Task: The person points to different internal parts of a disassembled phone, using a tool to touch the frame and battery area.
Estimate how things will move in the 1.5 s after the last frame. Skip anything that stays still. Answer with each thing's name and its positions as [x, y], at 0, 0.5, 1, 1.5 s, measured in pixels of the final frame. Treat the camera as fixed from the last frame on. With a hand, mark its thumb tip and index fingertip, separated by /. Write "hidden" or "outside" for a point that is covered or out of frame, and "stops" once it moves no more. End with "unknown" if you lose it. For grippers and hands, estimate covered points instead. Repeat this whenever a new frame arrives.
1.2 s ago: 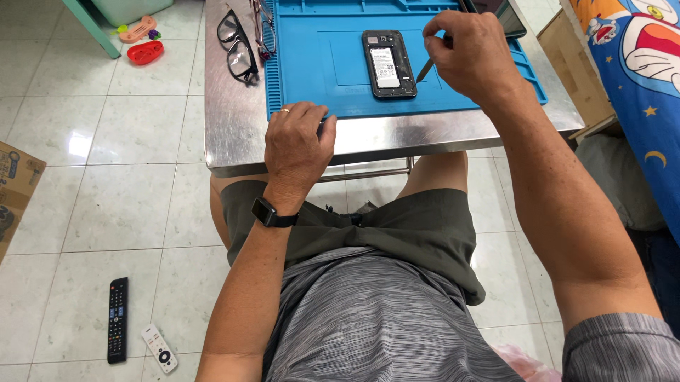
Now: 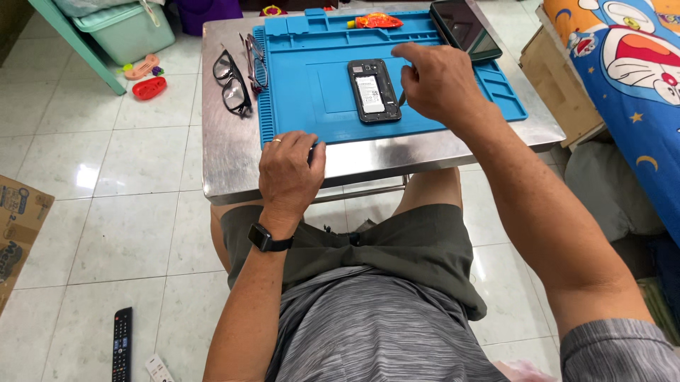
left hand: [319, 145]/[315, 141] [319, 145]/[315, 142] [332, 153]/[333, 150] [471, 216]/[454, 200]
right hand: [407, 66]/[394, 51] [400, 68]/[395, 59] [401, 71]/[398, 55] [422, 70]/[401, 51]

